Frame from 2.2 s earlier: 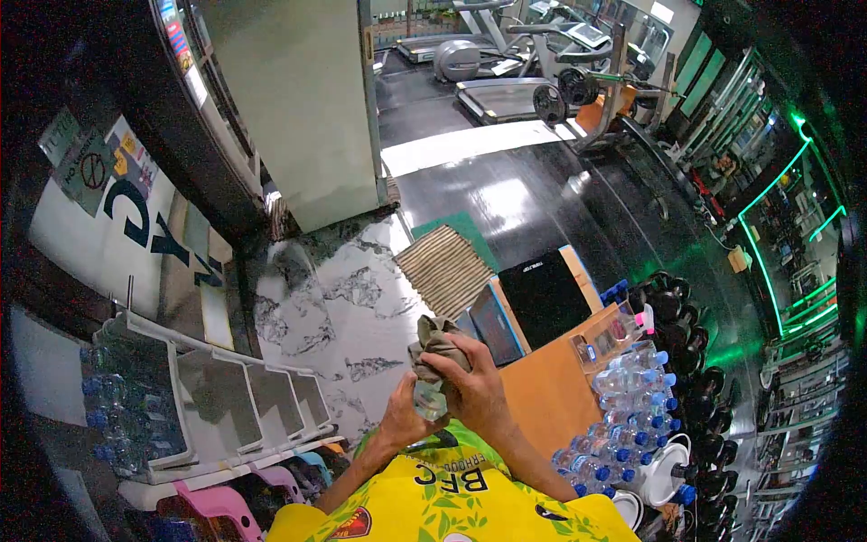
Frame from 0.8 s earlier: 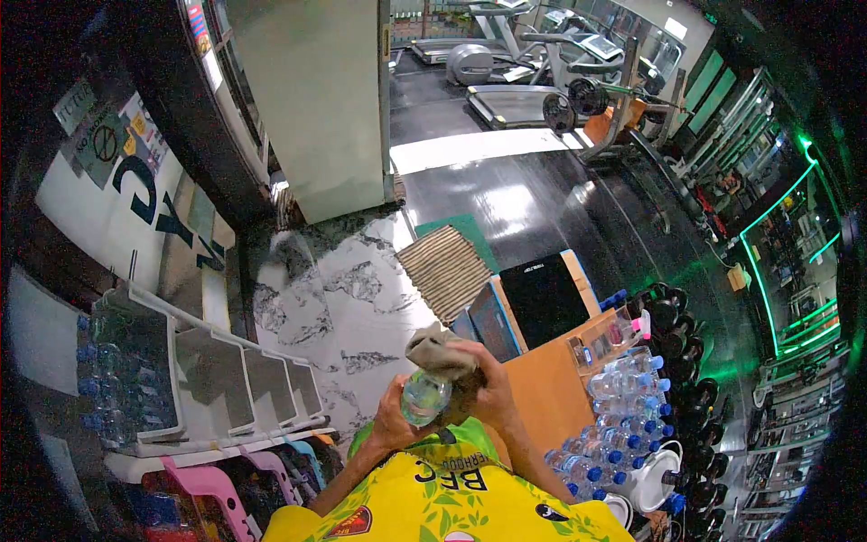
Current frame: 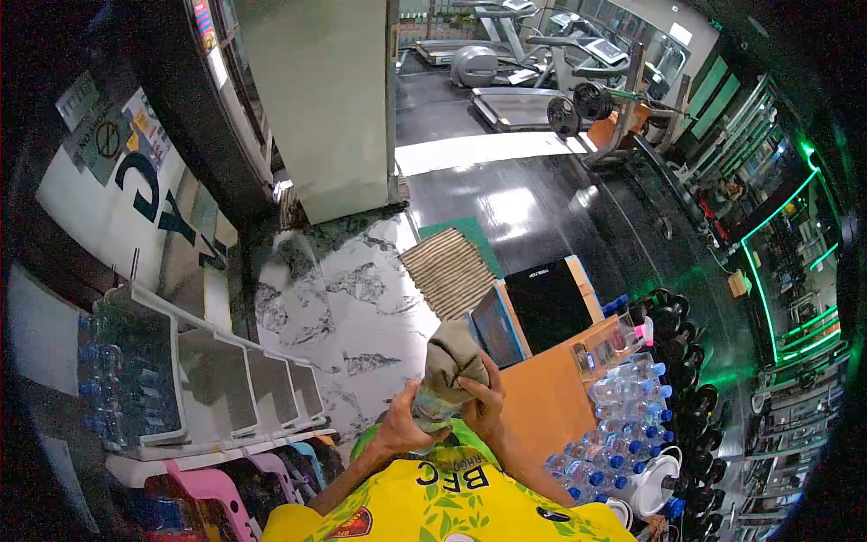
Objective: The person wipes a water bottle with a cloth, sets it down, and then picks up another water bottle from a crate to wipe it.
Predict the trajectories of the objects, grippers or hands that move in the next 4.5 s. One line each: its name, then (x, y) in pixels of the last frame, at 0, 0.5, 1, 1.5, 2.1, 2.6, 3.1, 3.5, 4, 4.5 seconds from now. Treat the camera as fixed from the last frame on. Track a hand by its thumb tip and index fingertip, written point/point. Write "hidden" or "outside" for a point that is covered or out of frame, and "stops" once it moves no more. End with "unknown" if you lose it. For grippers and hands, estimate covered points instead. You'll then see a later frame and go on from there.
olive-green cloth: (452, 358) (443, 356) (478, 374) (443, 351) (470, 374) (474, 391) (481, 400) (464, 419) (390, 414) (256, 421)
clear water bottle with light blue cap: (435, 404) (448, 399) (437, 383) (428, 390) (394, 374) (426, 376) (427, 396) (411, 424) (306, 412) (189, 386)
left hand: (450, 428)/(430, 381) (450, 434)/(443, 386) (443, 414)/(427, 370) (432, 412)/(417, 366) (410, 388)/(397, 354) (400, 361)/(442, 365) (391, 381)/(431, 369) (370, 416)/(408, 401) (297, 437)/(284, 400) (185, 408)/(143, 378)
right hand: (457, 390)/(453, 378) (473, 372)/(465, 349) (489, 380)/(475, 353) (464, 380)/(444, 358) (489, 365)/(480, 356) (489, 385)/(479, 377) (498, 393)/(489, 383) (479, 414)/(469, 402) (400, 409)/(392, 396) (251, 375)/(242, 385)

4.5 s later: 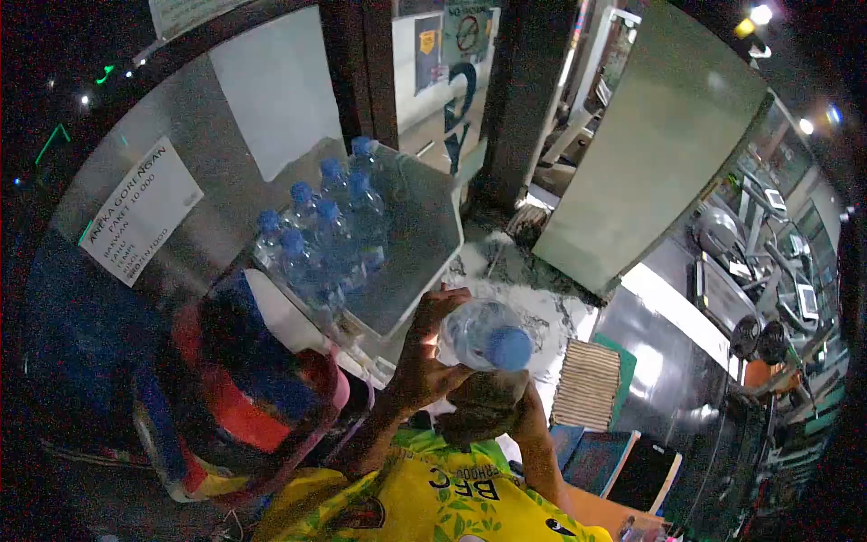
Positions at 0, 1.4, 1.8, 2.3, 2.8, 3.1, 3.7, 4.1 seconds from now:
olive-green cloth: (482, 404) hidden (428, 249) (472, 275) (521, 381) (565, 433) (607, 536) outside
clear water bottle with light blue cap: (481, 337) (391, 190) (391, 190) (391, 190) (391, 190) (391, 190) hidden hidden
left hand: (486, 363)/(471, 300) (431, 203)/(422, 175) (420, 257)/(419, 243) (437, 302)/(441, 288) (472, 386)/(473, 372) (516, 406)/(521, 403) (607, 479)/(608, 478) (641, 523)/(641, 523)

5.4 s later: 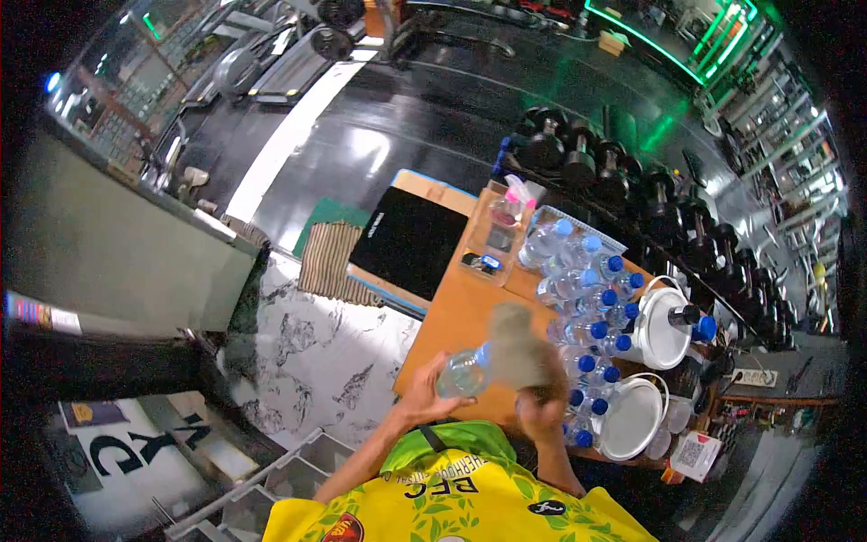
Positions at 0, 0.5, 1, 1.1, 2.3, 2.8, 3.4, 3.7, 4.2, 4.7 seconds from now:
olive-green cloth: (522, 352) (410, 425) (356, 458) (361, 461) (308, 410) (323, 432) (298, 438) (311, 398) (330, 430) (324, 452)
clear water bottle with light blue cap: (463, 374) (404, 443) (379, 465) (374, 465) (369, 430) (353, 424) (335, 425) stops
left hand: (474, 398)/(468, 361) (410, 473)/(388, 442) (383, 495)/(358, 472) (378, 495)/(352, 472) (309, 429)/(345, 403) (296, 433)/(332, 404) (280, 437)/(313, 409) (280, 440)/(316, 416) stops
right hand: (515, 383)/(533, 346) (416, 446)/(414, 412) (376, 462)/(353, 441) (373, 465)/(353, 445) (336, 428)/(307, 398) (361, 444)/(323, 440) (336, 452)/(298, 448) (324, 430)/(308, 397) (340, 444)/(314, 426) (354, 459)/(321, 454)

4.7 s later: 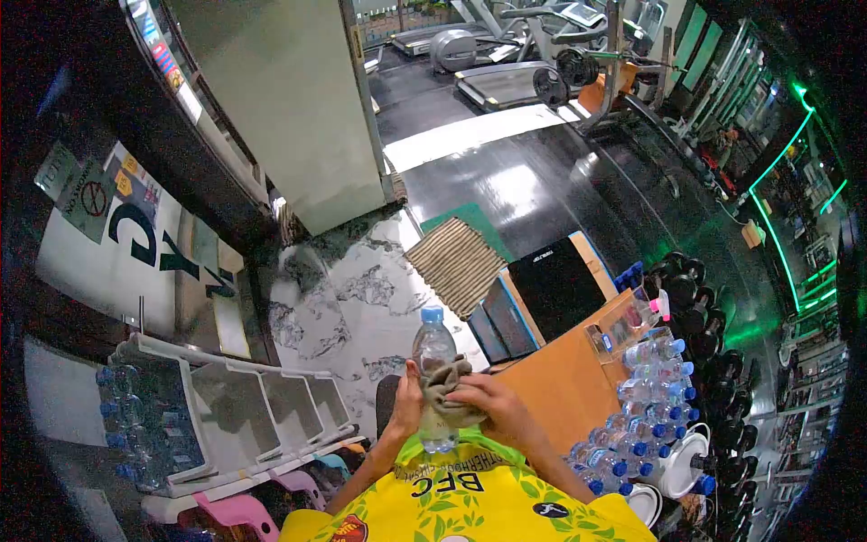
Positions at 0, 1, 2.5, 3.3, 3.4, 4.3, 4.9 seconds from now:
olive-green cloth: (452, 392) (439, 366) (465, 394) (479, 367) (447, 358) (440, 405) (440, 377)
clear water bottle with light blue cap: (436, 379) (437, 394) (431, 397) (436, 402) (441, 411) (439, 395) (441, 416)
left hand: (402, 360)/(442, 365) (400, 361)/(442, 358) (400, 370)/(438, 371) (419, 379)/(441, 382) (422, 379)/(445, 379) (414, 375)/(445, 372) (416, 385)/(439, 377)
right hand: (470, 414)/(457, 391) (451, 397)/(443, 374) (470, 410)/(462, 388) (469, 393)/(470, 359) (462, 385)/(457, 352) (458, 422)/(441, 404) (452, 408)/(434, 385)

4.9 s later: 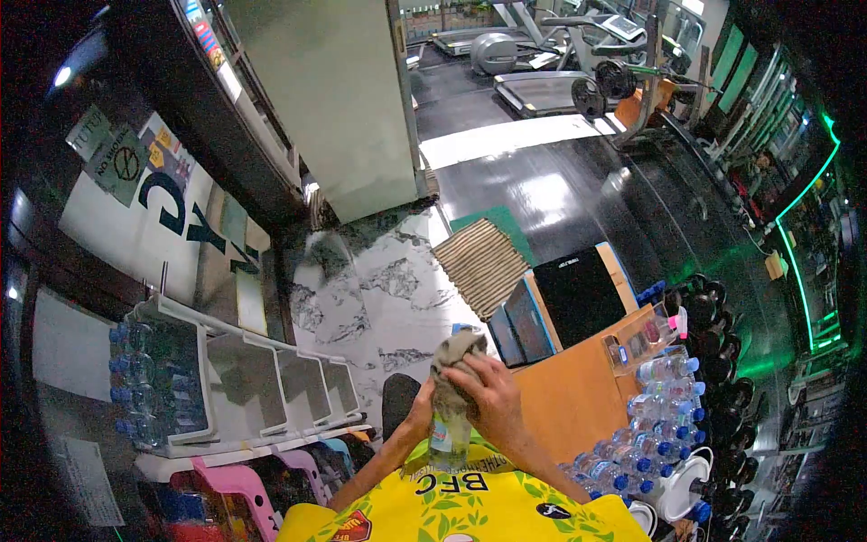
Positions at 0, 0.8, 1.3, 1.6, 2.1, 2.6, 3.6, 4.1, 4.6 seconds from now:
olive-green cloth: (458, 364) (458, 390) (451, 382) (490, 341) (479, 371) (487, 355) (439, 375) (489, 381) (488, 425)
clear water bottle with light blue cap: (452, 406) (439, 396) (442, 393) (443, 397) (425, 368) (435, 352) (430, 348) (421, 354) (420, 353)
left hand: (432, 373)/(456, 368) (419, 364)/(450, 366) (417, 362)/(448, 362) (423, 366)/(446, 360) (406, 352)/(409, 337) (433, 379)/(417, 342) (403, 360)/(418, 338) (388, 356)/(423, 348) (388, 351)/(430, 345)
right hand: (465, 397)/(451, 371) (465, 416)/(460, 388) (464, 407)/(452, 382) (477, 370)/(491, 338) (482, 385)/(480, 359) (494, 365)/(486, 355) (453, 396)/(438, 362) (482, 414)/(478, 371) (489, 434)/(479, 410)

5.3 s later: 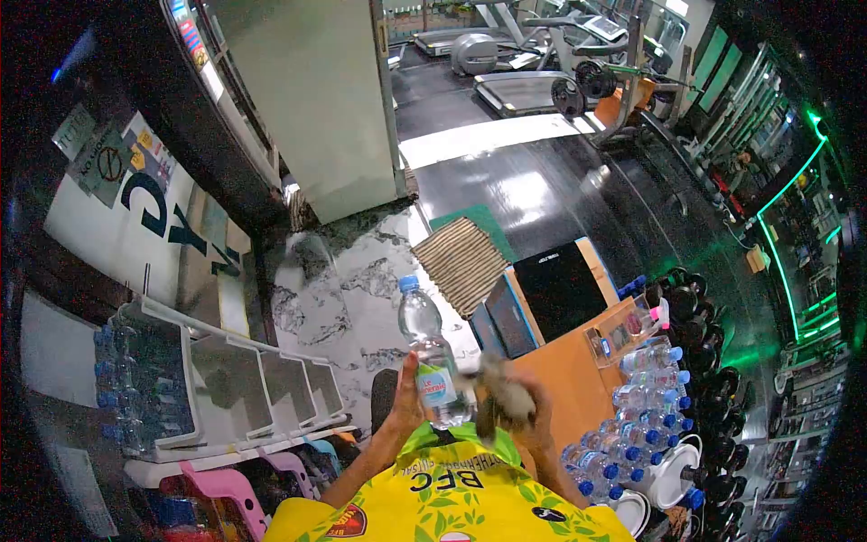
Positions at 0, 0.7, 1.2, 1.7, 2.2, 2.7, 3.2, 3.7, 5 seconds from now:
olive-green cloth: (503, 396) (497, 366) (475, 409) (438, 421) (417, 375) (458, 356) (471, 408) (425, 398) (421, 382)
clear water bottle with light blue cap: (429, 354) (441, 355) (422, 350) (407, 357) (410, 350) (425, 362) (401, 360) (400, 349) (398, 342)
left hand: (410, 355)/(435, 351) (418, 358)/(448, 350) (404, 361)/(430, 348) (380, 355)/(421, 350) (380, 362)/(412, 349) (402, 366)/(425, 358) (382, 364)/(414, 359) (378, 351)/(416, 348) (372, 343)/(412, 339)
right hand: (490, 417)/(498, 380) (484, 406)/(488, 371) (472, 428)/(466, 403) (453, 439)/(430, 420) (437, 401)/(409, 381) (452, 385)/(451, 352) (468, 418)/(460, 393) (442, 424)/(426, 405) (438, 409)/(411, 389)

